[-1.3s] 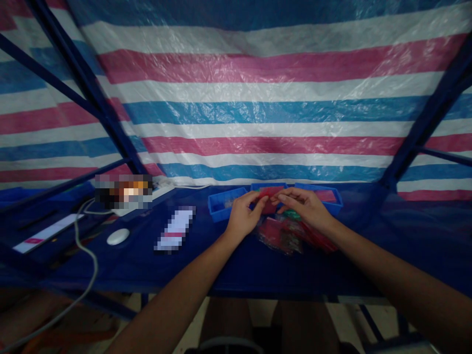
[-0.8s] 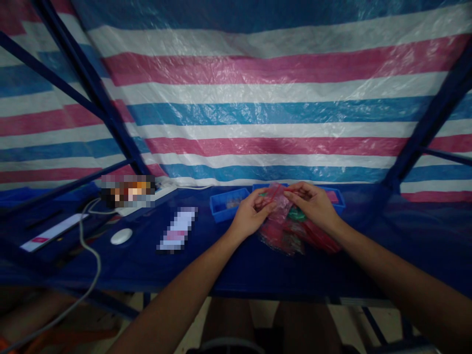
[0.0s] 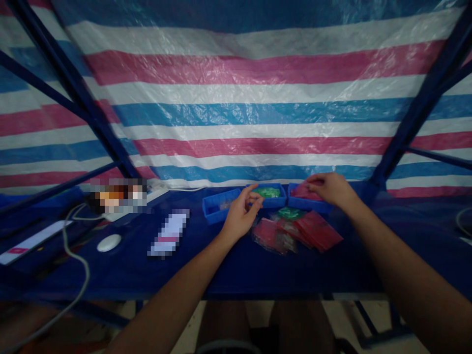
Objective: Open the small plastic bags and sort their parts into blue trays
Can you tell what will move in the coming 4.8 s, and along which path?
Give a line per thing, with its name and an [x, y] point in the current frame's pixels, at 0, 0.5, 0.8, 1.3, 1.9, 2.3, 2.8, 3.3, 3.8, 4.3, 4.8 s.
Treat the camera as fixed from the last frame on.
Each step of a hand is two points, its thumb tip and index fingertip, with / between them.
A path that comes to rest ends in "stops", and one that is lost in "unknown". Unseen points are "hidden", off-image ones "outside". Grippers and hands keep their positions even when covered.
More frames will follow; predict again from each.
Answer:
small red plastic bag: [266, 233] [266, 233] [266, 233] [266, 231] [268, 206] [271, 200] [263, 207] [267, 196] [268, 210] [270, 205] [277, 202]
left hand: [263, 200]/[261, 187] [263, 201]/[263, 189] [262, 201]/[263, 191] [261, 201]/[262, 190] [267, 205]/[268, 200] [275, 215]/[274, 197] [262, 200]/[267, 198] [270, 208]/[272, 202] [267, 205]/[266, 193] [268, 204]/[265, 198] [274, 212]/[273, 198]
right hand: [309, 183]/[307, 182] [307, 181]/[311, 182] [288, 201]/[291, 205] [268, 218]/[263, 213] [274, 200]/[274, 195] [274, 199]/[274, 198] [272, 204]/[272, 191] [273, 199]/[269, 199] [271, 205]/[270, 190] [278, 195]/[278, 188] [279, 192]/[283, 192]

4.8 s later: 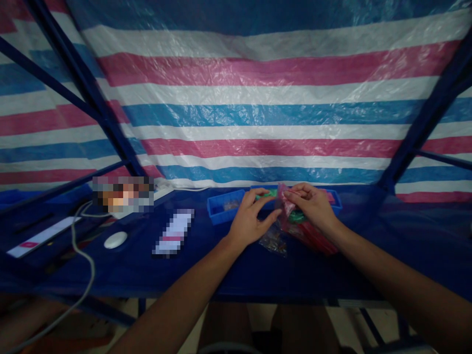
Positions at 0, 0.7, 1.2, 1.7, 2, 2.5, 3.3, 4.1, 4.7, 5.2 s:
small red plastic bag: [285, 204] [284, 198] [308, 192] [326, 197] stops
small red plastic bag: hidden [294, 230] [294, 230] [294, 230] [294, 230] [294, 230] [294, 230] [276, 215] [272, 207] [280, 197]
left hand: [280, 214]/[279, 200] [274, 209]/[270, 191] [271, 211]/[273, 192] [273, 210]/[275, 196] [272, 211]/[275, 197] [272, 212]/[276, 199] [273, 211]/[276, 199] [274, 206]/[273, 200] [263, 195]/[272, 200] [273, 206]/[268, 197]
right hand: [286, 194]/[289, 194] [294, 192]/[294, 177] [316, 193]/[316, 185] [297, 205]/[301, 195] [294, 212]/[301, 196] [301, 227]/[311, 220] [307, 221]/[304, 218] [293, 197]/[283, 198] [281, 203]/[282, 198] [288, 196]/[290, 187]

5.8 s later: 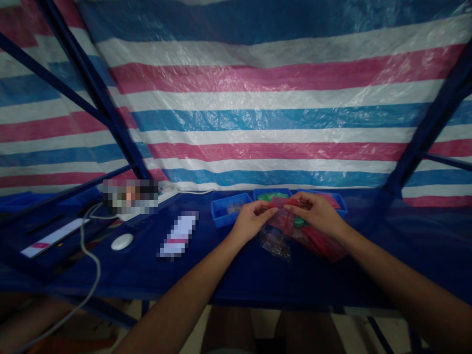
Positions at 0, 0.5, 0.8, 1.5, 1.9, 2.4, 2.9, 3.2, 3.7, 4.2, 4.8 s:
small red plastic bag: [282, 215] [279, 213] [279, 215] [282, 206] [279, 204] [283, 215] [298, 207] [277, 206] [283, 211] [291, 196] [308, 197]
left hand: [279, 211]/[277, 209] [277, 207]/[277, 205] [275, 208]/[276, 206] [276, 208]/[271, 194] [277, 208]/[280, 205] [282, 213]/[282, 207] [290, 225]/[285, 201] [278, 211]/[276, 197] [281, 215]/[270, 189] [276, 207]/[264, 188] [276, 206]/[270, 192]
right hand: [286, 208]/[288, 208] [287, 207]/[288, 204] [287, 207]/[288, 205] [293, 199]/[293, 197] [286, 205]/[281, 201] [290, 205]/[288, 206] [294, 194]/[300, 198] [295, 192]/[296, 198] [291, 201]/[293, 198] [300, 191]/[301, 191] [306, 198]/[307, 199]

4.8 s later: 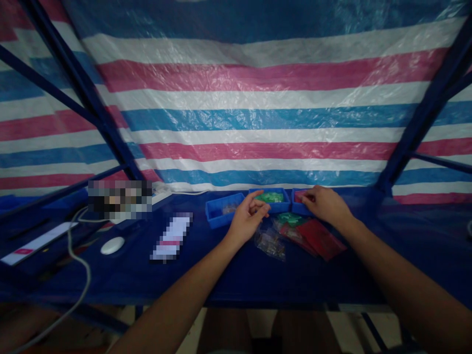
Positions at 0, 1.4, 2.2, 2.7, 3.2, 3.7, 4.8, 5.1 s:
small red plastic bag: [302, 197] [314, 199] stops
small green plastic bag: [290, 218] [280, 220] [271, 207] [275, 207] [269, 207] [273, 208] [265, 200] [265, 200]
left hand: [270, 206]/[265, 192] [272, 210]/[271, 201] [276, 215]/[269, 203] [280, 223]/[281, 204] [276, 214]/[272, 202] [272, 213]/[274, 208] [281, 233]/[284, 227] [278, 229]/[282, 227]
right hand: [301, 197]/[302, 199] [290, 220]/[285, 220] [278, 216]/[278, 207] [282, 206]/[280, 194] [278, 209]/[276, 205] [284, 198]/[282, 211] [275, 213]/[270, 203] [279, 207]/[274, 200]

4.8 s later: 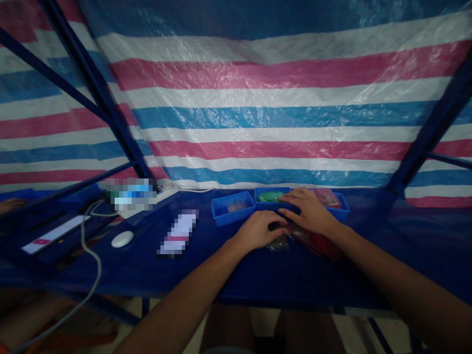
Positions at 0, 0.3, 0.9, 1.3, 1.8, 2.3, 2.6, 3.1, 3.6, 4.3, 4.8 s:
small clear bag of parts: [279, 240] [279, 237] [279, 211] [278, 211] [279, 208] [279, 210] [284, 209] [279, 207] [281, 207] [234, 203] [230, 208]
small clear bag of parts: hidden hidden [276, 239] [276, 239] [276, 239] [276, 239] [276, 239] [276, 239] [276, 239] [270, 236] [269, 230]
left hand: [288, 232]/[290, 226] [285, 228]/[288, 226] [280, 211]/[273, 197] [279, 210]/[273, 199] [280, 213]/[277, 199] [277, 216]/[278, 205] [284, 220]/[283, 199] [278, 211]/[280, 208] [285, 220]/[287, 207] [237, 199]/[238, 192] [268, 207]/[274, 205]
right hand: [282, 211]/[277, 201] [286, 206]/[281, 198] [283, 208]/[282, 199] [283, 209]/[281, 197] [282, 212]/[278, 199] [281, 210]/[280, 203] [284, 205]/[286, 197] [286, 202]/[282, 202] [286, 206]/[281, 199] [276, 255]/[263, 230] [275, 227]/[271, 222]

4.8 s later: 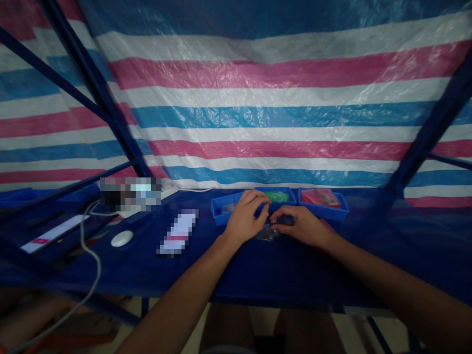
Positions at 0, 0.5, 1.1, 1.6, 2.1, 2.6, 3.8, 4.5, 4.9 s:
small clear bag of parts: [268, 229] [277, 213] [279, 210] [277, 211] [279, 211] [274, 213] [278, 207] [240, 203] hidden
left hand: [268, 207]/[274, 205] [278, 217]/[279, 204] [279, 211]/[277, 209] [277, 213]/[278, 207] [277, 210]/[279, 201] [273, 208]/[274, 205] [274, 208]/[276, 204] [240, 199]/[246, 195] [248, 197]/[248, 200]
right hand: [275, 226]/[271, 221] [282, 208]/[282, 203] [284, 206]/[284, 202] [279, 216]/[280, 205] [282, 208]/[284, 203] [281, 211]/[277, 206] [284, 206]/[281, 199] [278, 218]/[274, 216] [271, 242]/[266, 236]

